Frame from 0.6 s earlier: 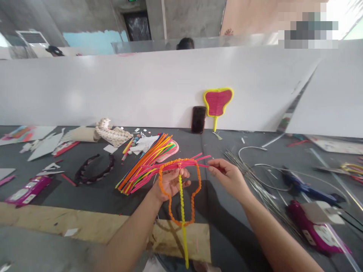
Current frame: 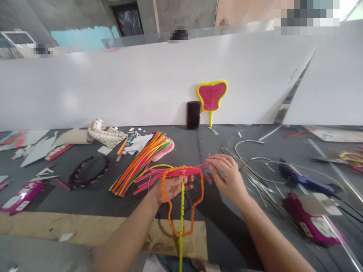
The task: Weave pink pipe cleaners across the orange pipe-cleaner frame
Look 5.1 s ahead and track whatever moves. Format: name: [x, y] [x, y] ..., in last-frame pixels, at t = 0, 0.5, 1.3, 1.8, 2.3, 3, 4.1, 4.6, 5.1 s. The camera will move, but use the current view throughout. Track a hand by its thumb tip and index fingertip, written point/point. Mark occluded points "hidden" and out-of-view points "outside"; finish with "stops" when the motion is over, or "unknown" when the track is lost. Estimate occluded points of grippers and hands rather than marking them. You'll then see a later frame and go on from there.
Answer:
orange pipe-cleaner frame with yellow handle and pink strands: [183, 198] [192, 206] [192, 208] [192, 208] [205, 210] [204, 210] [194, 206] [201, 209] [201, 207]
left hand: [183, 176]/[186, 182] [196, 186]/[197, 193] [198, 188]/[198, 194] [197, 190]/[199, 192] [165, 173]/[170, 166] [208, 206]/[208, 191] [197, 193]/[194, 200] [193, 206]/[196, 195] [206, 205]/[199, 182]
right hand: [210, 166]/[203, 162] [221, 170]/[213, 163] [200, 181]/[193, 180] [203, 182]/[195, 182] [215, 179]/[206, 179] [216, 176]/[210, 176] [220, 167]/[205, 173] [217, 174]/[207, 169] [201, 196]/[196, 181]

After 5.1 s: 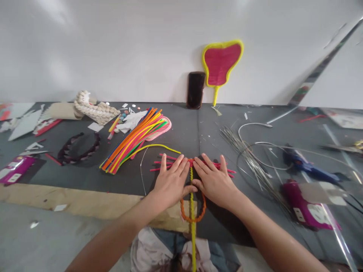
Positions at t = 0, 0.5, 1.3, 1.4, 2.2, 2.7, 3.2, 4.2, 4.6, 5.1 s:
pink pipe cleaner: hidden hidden [130, 132] [131, 129] [225, 100] [267, 190] [227, 174] [221, 179] [222, 179] [211, 173]
left hand: [197, 187]/[192, 164] [140, 145]/[137, 143] [123, 140]/[126, 139] [123, 141]/[127, 140] [132, 147]/[127, 137] [184, 173]/[183, 175] [188, 174]/[186, 170] [176, 170]/[178, 172] [176, 168]/[177, 170] [179, 170]/[178, 171]
right hand: [193, 178]/[190, 164] [213, 161]/[207, 153] [206, 159]/[200, 155] [185, 156]/[179, 153] [222, 100]/[219, 96] [235, 178]/[231, 179] [206, 172]/[206, 174] [191, 183]/[188, 184] stops

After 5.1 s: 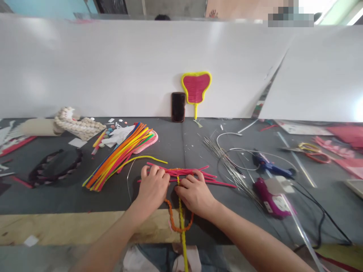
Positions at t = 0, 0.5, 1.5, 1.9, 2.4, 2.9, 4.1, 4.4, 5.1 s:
pink pipe cleaner: [197, 180] [201, 182] [204, 181] [201, 183] [178, 181] [180, 177] stops
left hand: [167, 180]/[166, 181] [169, 179]/[172, 178] [163, 189]/[166, 177] [167, 184]/[166, 186] [149, 175]/[151, 180] [172, 178]/[173, 181] [174, 187]/[179, 179] stops
right hand: [179, 191]/[178, 193] [180, 192]/[178, 194] [177, 181]/[178, 185] [183, 190]/[181, 191] [180, 207]/[178, 202] [187, 180]/[189, 181] [185, 176]/[187, 180] [193, 168]/[194, 171] [209, 176]/[209, 181]

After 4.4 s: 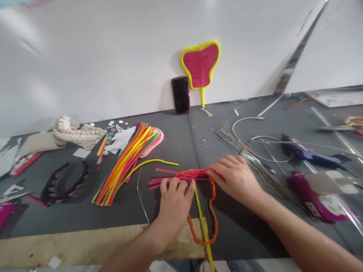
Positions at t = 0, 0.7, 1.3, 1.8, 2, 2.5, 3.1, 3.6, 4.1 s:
right hand: [209, 170]/[211, 172] [230, 177]/[230, 182] [228, 172]/[228, 177] [228, 172]/[229, 177] [228, 172]/[226, 175] [212, 177]/[202, 176] [204, 180]/[200, 181] [203, 179]/[202, 180] [199, 181]/[194, 179]

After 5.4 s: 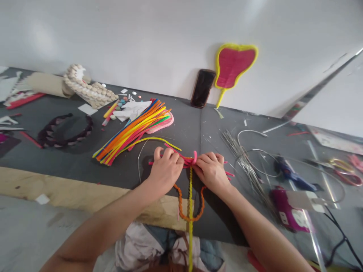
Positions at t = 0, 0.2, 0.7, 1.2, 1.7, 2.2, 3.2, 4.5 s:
left hand: [179, 162]/[179, 166] [176, 164]/[177, 166] [180, 159]/[178, 161] [173, 173]/[177, 171] [185, 166]/[192, 165] [189, 167]/[189, 167] [188, 161]/[188, 163] [188, 160]/[186, 164]

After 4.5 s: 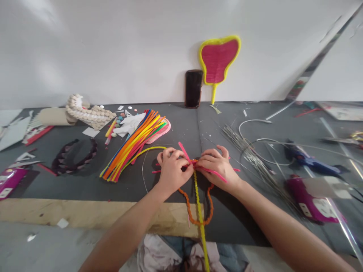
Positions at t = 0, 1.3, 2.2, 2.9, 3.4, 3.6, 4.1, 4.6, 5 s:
left hand: [190, 164]/[189, 168] [192, 164]/[195, 166] [192, 165]/[191, 168] [192, 166]/[192, 168] [191, 167]/[193, 169] [191, 166]/[193, 169] [189, 166]/[192, 170] [188, 165]/[192, 167] [189, 177]/[199, 169]
right hand: [198, 165]/[196, 167] [200, 168]/[195, 168] [200, 171]/[193, 168] [198, 164]/[198, 164] [198, 164]/[198, 165] [198, 163]/[198, 165] [204, 165]/[201, 169] [205, 168]/[199, 170] [204, 169]/[200, 171]

